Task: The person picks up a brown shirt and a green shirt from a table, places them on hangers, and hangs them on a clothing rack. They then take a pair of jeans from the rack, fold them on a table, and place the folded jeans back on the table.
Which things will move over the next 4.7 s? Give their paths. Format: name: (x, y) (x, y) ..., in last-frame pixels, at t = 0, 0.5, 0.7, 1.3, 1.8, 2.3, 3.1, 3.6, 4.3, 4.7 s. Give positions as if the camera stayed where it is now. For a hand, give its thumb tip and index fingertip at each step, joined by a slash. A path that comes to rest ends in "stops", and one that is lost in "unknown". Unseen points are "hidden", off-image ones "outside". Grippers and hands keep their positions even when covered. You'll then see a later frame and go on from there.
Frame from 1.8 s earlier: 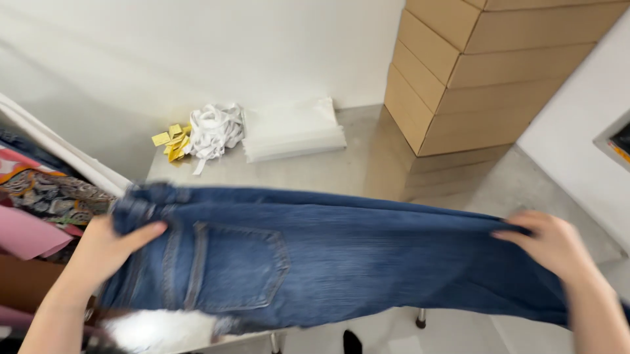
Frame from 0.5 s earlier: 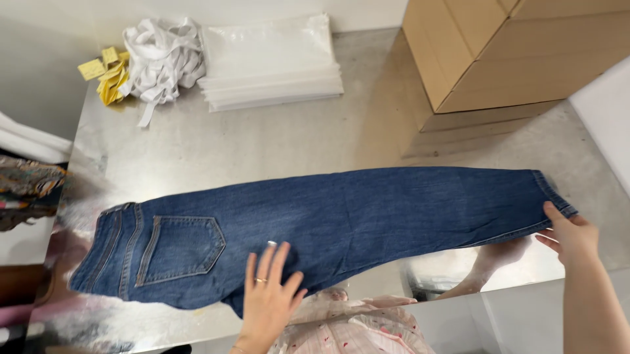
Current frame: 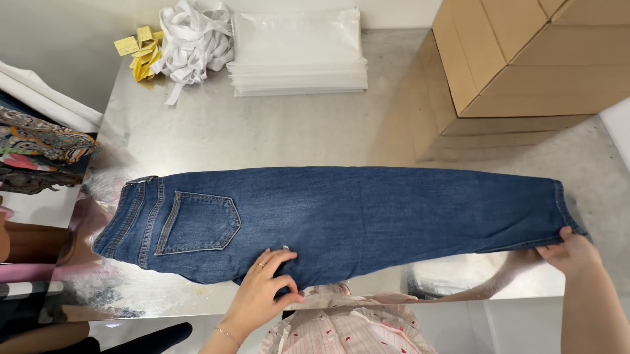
blue jeans: (330, 221) (329, 231) (319, 232) (310, 220) (292, 218) (262, 220) (291, 214) (294, 207) (278, 228) (284, 225)
left hand: (303, 294)/(290, 291) (145, 220)/(112, 221) (141, 213)/(130, 234) (139, 208)/(131, 222) (127, 211)/(128, 230) (174, 238)/(168, 214) (154, 194)/(155, 194) (171, 185)/(166, 171) (154, 226)/(165, 233) (165, 227)/(176, 214)
right hand: (559, 227)/(566, 215) (404, 206)/(415, 188) (302, 225)/(307, 199) (221, 226)/(234, 200) (132, 225)/(163, 206) (112, 206)/(133, 206) (138, 257)/(155, 216) (157, 255)/(148, 209) (145, 301)/(147, 264) (150, 268)/(163, 266)

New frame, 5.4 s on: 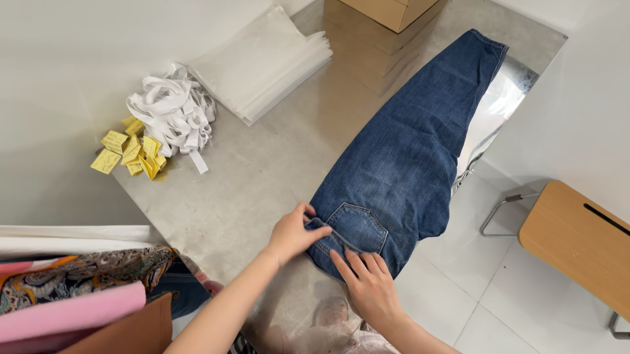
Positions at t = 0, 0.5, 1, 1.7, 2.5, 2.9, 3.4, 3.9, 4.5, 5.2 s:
blue jeans: (406, 162) (402, 178) (402, 180) (385, 196) (373, 193) (363, 216) (367, 207) (359, 234) (361, 217) (372, 219)
left hand: (331, 231)/(318, 218) (329, 271)/(330, 243) (353, 239)/(341, 221) (334, 268)/(338, 242) (325, 249)/(343, 227) (316, 261)/(329, 244) (329, 238)/(354, 215) (328, 286)/(344, 259) (325, 255)/(350, 228) (338, 244)/(358, 212)
right hand: (349, 274)/(334, 251) (350, 272)/(351, 238) (358, 278)/(365, 238) (349, 286)/(365, 246) (349, 273)/(367, 235) (365, 279)/(359, 248) (370, 224)/(379, 222) (353, 291)/(365, 270) (348, 258)/(356, 231) (375, 239)/(386, 216)

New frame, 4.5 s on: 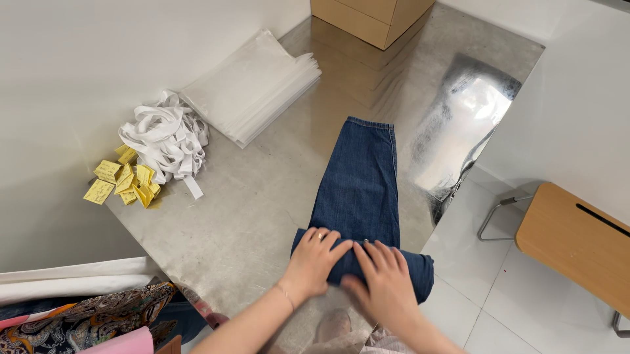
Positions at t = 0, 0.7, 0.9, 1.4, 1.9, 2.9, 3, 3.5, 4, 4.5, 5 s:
blue jeans: (359, 236) (370, 237) (375, 232) (379, 222) (389, 193) (388, 142) (389, 128) (352, 58) (329, 31) stops
left hand: (326, 274)/(349, 245) (338, 262)/(355, 230) (342, 241)/(369, 219) (349, 237)/(368, 199) (366, 213)/(372, 172) (376, 154)/(359, 160) (374, 141)/(359, 149) (385, 93)/(342, 81) (347, 59)/(314, 41) (340, 91)/(328, 89) (335, 288)/(309, 287)
right hand: (348, 276)/(355, 248) (375, 254)/(384, 229) (375, 243)/(386, 215) (384, 246)/(374, 203) (388, 187)/(381, 169) (395, 145)/(387, 123) (395, 129)/(389, 112) (352, 60)/(351, 52) (363, 58)/(356, 49) (358, 55)/(348, 57) (327, 135)/(314, 143)

